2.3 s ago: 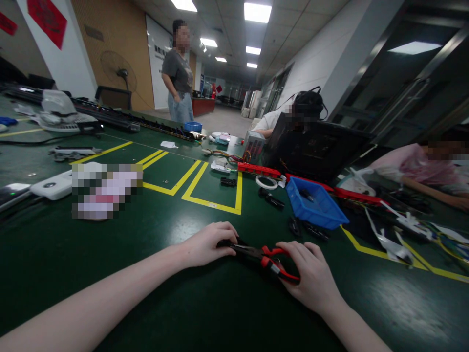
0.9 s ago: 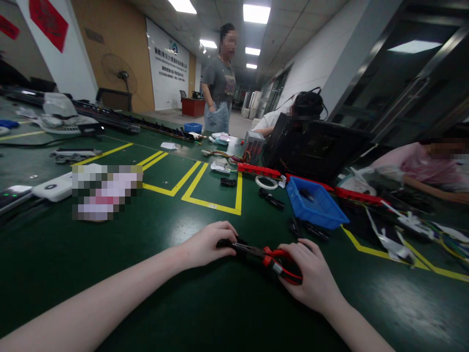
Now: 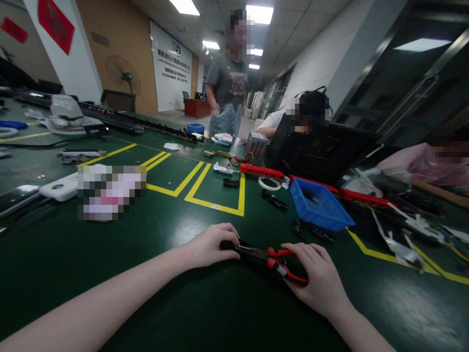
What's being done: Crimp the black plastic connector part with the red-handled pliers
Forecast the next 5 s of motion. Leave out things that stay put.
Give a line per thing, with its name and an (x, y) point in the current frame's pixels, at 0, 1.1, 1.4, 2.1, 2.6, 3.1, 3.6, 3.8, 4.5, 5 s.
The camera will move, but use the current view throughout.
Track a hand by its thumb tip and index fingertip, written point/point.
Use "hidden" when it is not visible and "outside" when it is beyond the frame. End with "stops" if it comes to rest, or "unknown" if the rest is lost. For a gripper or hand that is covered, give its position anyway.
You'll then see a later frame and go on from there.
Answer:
right hand: (286, 269)/(282, 247) (286, 270)/(283, 249) (288, 269)/(285, 248) (285, 270)/(283, 248) (287, 267)/(284, 245) (276, 275)/(283, 246) (281, 271)/(284, 246) (282, 274)/(284, 249) (279, 272)/(280, 253) (278, 272)/(279, 255)

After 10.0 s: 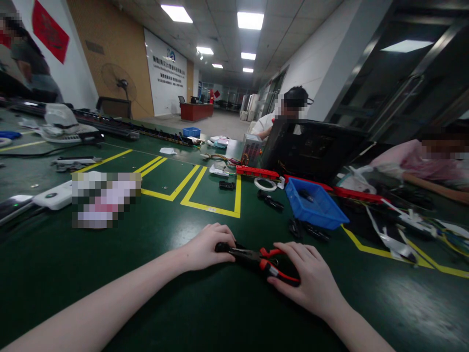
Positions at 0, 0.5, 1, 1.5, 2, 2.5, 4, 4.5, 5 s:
red-handled needle-nose pliers: (264, 259) (263, 258) (268, 257) (264, 261) (275, 260) stops
right hand: (271, 274)/(273, 245) (271, 272)/(267, 239) (262, 280)/(250, 260) (261, 274)/(262, 241) (275, 266)/(277, 246) (270, 270)/(272, 249) (271, 270)/(271, 247) (268, 270)/(270, 252) (270, 267)/(273, 250)

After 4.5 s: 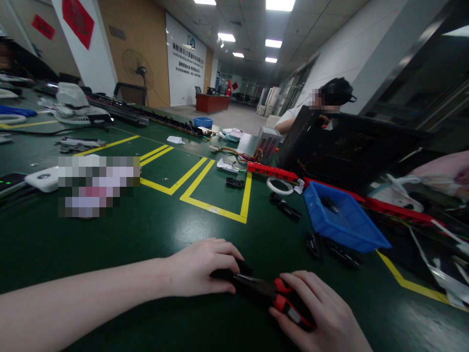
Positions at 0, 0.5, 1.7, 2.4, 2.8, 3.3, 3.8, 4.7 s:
red-handled needle-nose pliers: (279, 294) (282, 291) (282, 293) (282, 293) (284, 290) (285, 285) (283, 287) (285, 284)
left hand: (231, 289)/(239, 279) (234, 283)/(237, 277) (233, 287)/(236, 279) (235, 287)/(237, 280) (232, 282)/(235, 274) (232, 280)/(238, 277) (232, 277)/(233, 275) (234, 311)/(238, 272)
right hand: (277, 302)/(280, 277) (279, 297)/(285, 276) (279, 303)/(281, 278) (280, 303)/(283, 277) (281, 297)/(286, 270) (282, 293)/(288, 265) (281, 295)/(286, 267) (284, 290)/(290, 266)

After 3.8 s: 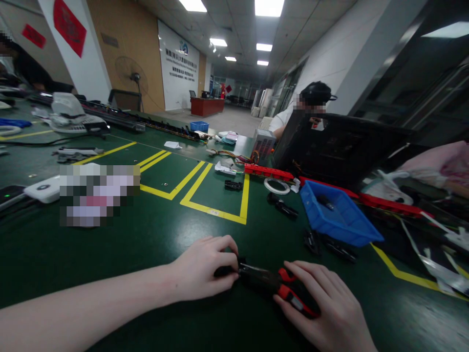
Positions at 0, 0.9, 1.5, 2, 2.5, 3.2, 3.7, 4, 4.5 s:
black plastic connector part: (230, 269) (230, 278) (230, 279) (230, 280) (230, 281) (229, 277) stops
left hand: (235, 277)/(235, 275) (238, 310)/(240, 272) (235, 310)/(253, 256) (236, 317)/(252, 259) (236, 315)/(253, 259) (239, 311)/(244, 268) (238, 314)/(241, 271) (237, 311)/(241, 268) (238, 312)/(239, 272)

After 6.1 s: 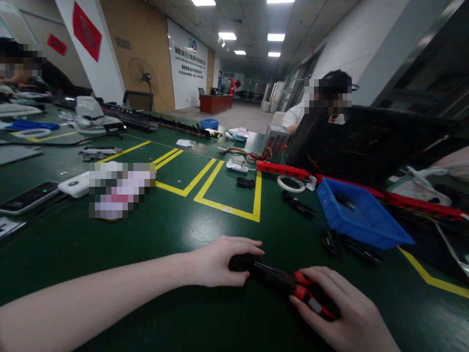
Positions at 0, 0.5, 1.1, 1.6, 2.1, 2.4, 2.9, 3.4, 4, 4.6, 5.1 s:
left hand: (248, 279)/(269, 254) (252, 277)/(271, 253) (254, 291)/(269, 270) (254, 292)/(260, 280) (252, 294)/(257, 283) (254, 290)/(259, 279) (253, 290)/(257, 280) (253, 291)/(257, 280) (252, 284)/(255, 276) (253, 289)/(256, 278) (255, 286)/(258, 275)
right hand: (298, 294)/(299, 273) (298, 296)/(298, 275) (296, 303)/(295, 279) (297, 299)/(299, 272) (297, 301)/(299, 275) (298, 300)/(299, 276) (296, 300)/(297, 277) (294, 302)/(295, 277) (297, 301)/(298, 275) stops

